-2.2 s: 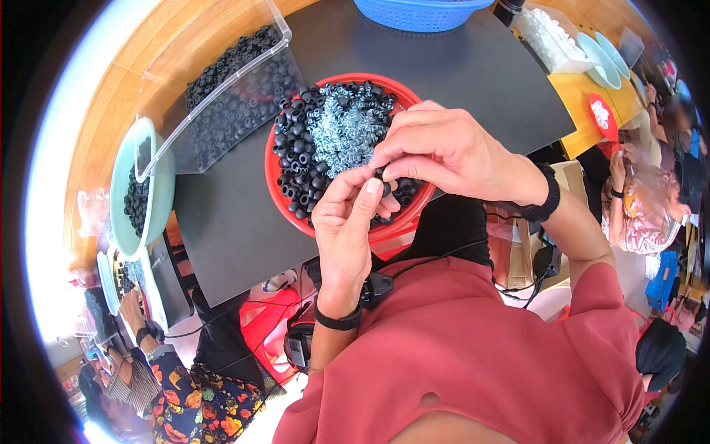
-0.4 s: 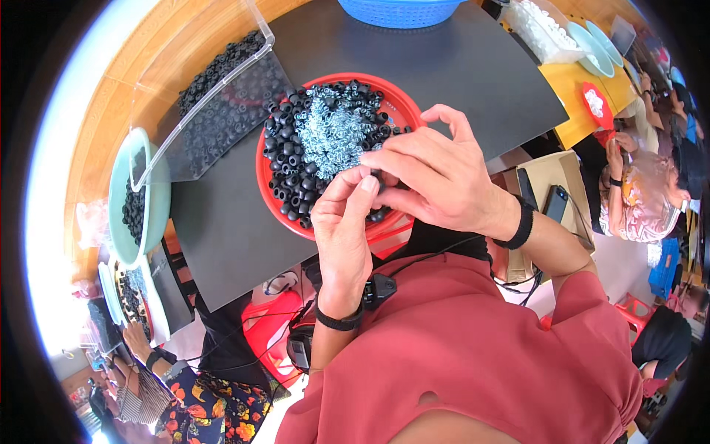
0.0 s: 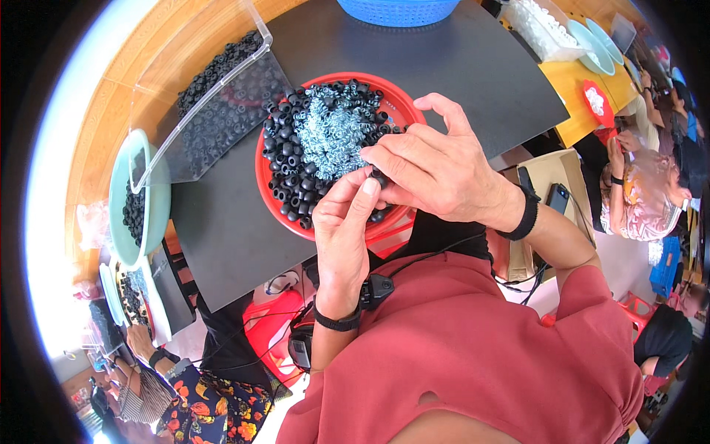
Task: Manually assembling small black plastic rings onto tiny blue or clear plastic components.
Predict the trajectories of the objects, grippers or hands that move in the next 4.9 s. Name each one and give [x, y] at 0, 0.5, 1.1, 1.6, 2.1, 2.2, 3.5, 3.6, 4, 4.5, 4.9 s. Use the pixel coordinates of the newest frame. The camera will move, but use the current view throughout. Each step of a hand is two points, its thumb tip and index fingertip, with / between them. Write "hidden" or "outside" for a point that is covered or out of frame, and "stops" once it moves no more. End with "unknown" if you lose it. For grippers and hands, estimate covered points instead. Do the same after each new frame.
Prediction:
left hand: [369, 183]/[376, 166] [376, 180]/[383, 163] [372, 174]/[384, 159] [370, 177]/[384, 161] [374, 176]/[393, 170] [379, 177]/[384, 166] [366, 188]/[378, 170] [369, 187]/[382, 169] [376, 183]/[394, 174] [351, 196]/[353, 175] [352, 193]/[355, 175]
right hand: [379, 189]/[378, 153] [388, 185]/[371, 154] [383, 189]/[374, 150] [382, 187]/[374, 150] [385, 179]/[380, 159] [382, 174]/[382, 158] [381, 199]/[364, 161] [385, 197]/[369, 160] [390, 192]/[392, 173] [282, 74]/[316, 53] [399, 100]/[397, 97]

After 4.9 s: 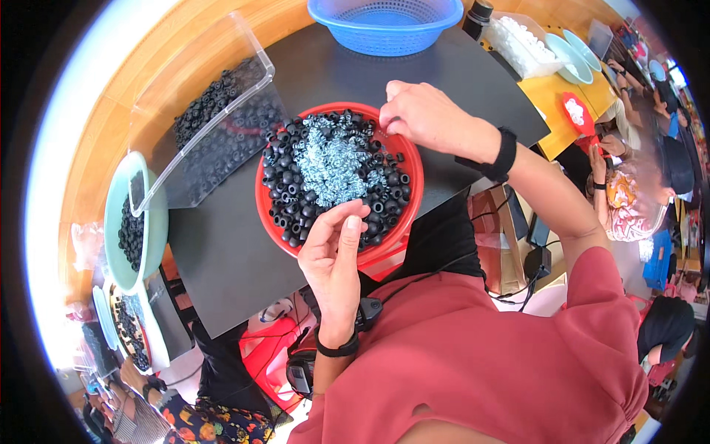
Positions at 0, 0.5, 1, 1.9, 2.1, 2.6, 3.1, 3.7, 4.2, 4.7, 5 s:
left hand: [354, 217]/[355, 200] [354, 213]/[354, 197] [360, 212]/[360, 197] [361, 204]/[352, 188] [354, 208]/[345, 193] [352, 209]/[344, 189] [354, 212]/[347, 190] [355, 212]/[349, 192] unknown
right hand: [392, 128]/[390, 125] [387, 140]/[393, 138] [383, 148]/[387, 147] [373, 183]/[370, 185] [387, 130]/[387, 130] [390, 130]/[393, 133] [392, 136]/[393, 136] [392, 129]/[398, 126] [378, 142]/[385, 139] [387, 134]/[389, 135] [383, 143]/[385, 144]

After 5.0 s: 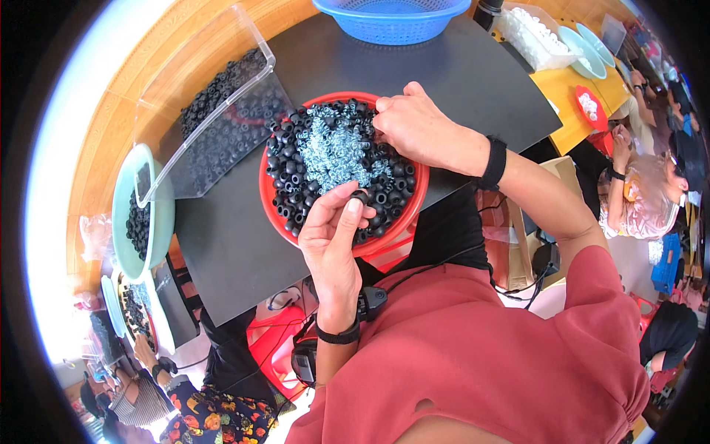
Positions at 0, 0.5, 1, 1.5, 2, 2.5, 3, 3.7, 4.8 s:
round black plastic shell: [359, 198] [365, 193] [363, 197] [360, 203] [357, 209] [354, 216] [336, 238] [338, 252] [345, 251]
small black plastic insert: hidden hidden hidden hidden hidden hidden [395, 127] [447, 184] [478, 178]
left hand: [353, 203]/[351, 184] [363, 201]/[355, 179] [366, 203]/[354, 182] [392, 213]/[377, 190] [386, 219]/[380, 198] [347, 224]/[341, 208] [330, 247]/[324, 230] [332, 260]/[323, 242] [338, 261]/[332, 242]
right hand: [386, 134]/[389, 134] [392, 182]/[395, 173] [392, 193]/[390, 185] [403, 204]/[409, 201] [402, 168]/[402, 167] [392, 137]/[388, 135] [400, 126]/[397, 126] [458, 184]/[444, 177] [492, 180]/[474, 171]

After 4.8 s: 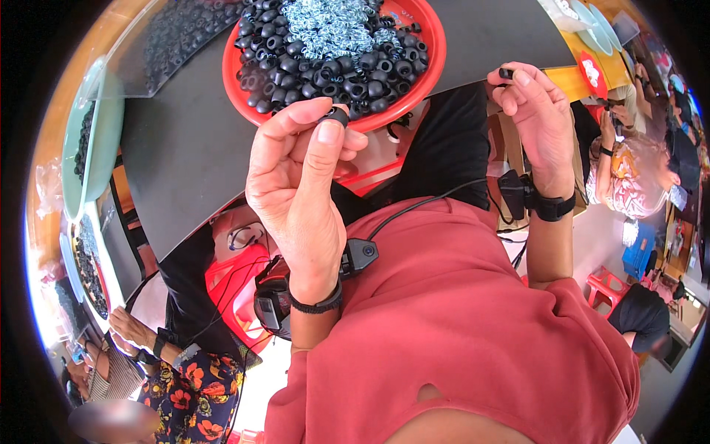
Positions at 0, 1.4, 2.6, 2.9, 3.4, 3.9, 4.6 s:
round black plastic shell: [337, 117] [350, 112] [347, 112] [352, 107] [352, 105] [346, 115] [341, 127]
small black plastic insert: [506, 73] [531, 80] [522, 79] [523, 77] [521, 75] [518, 78] [517, 80]
left hand: [325, 131]/[318, 104] [342, 122]/[331, 96] [340, 121]/[329, 96] [345, 124]/[336, 94] [341, 122]/[334, 90] [335, 132]/[329, 100] [330, 144]/[321, 112]
right hand: [523, 76]/[499, 65] [549, 86]/[525, 77] [538, 83]/[514, 75] [542, 83]/[517, 74] [539, 80]/[515, 72] [537, 82]/[512, 72] [535, 85]/[509, 76]

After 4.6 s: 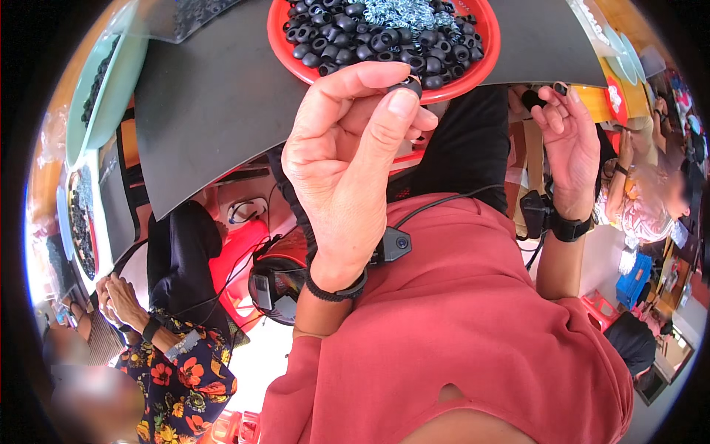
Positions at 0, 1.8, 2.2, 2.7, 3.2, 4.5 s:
round black plastic shell: [410, 87] hidden [418, 96] [476, 58] [459, 24] [432, 14]
small black plastic insert: [560, 89] [557, 96] [544, 89] [488, 43] [478, 6] outside
right hand: [576, 96]/[553, 83] [576, 102]/[551, 89] [561, 94]/[536, 80] [505, 49]/[492, 29] [494, 16]/outside outside

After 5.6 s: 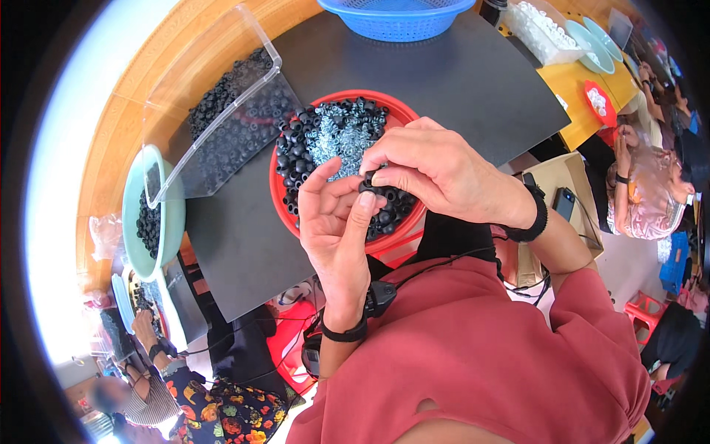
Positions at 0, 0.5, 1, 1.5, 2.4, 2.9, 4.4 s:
left hand: [367, 195]/[336, 161] [368, 196]/[334, 162] [368, 196]/[335, 163] [359, 194]/[340, 162] [371, 196]/[367, 171] [368, 193]/[364, 174] [368, 197]/[377, 177]
right hand: [382, 179]/[378, 168] [381, 177]/[378, 168] [382, 185]/[376, 172] [378, 197]/[371, 165] [392, 172]/[388, 163] [391, 178]/[385, 170] [382, 194]/[370, 163]

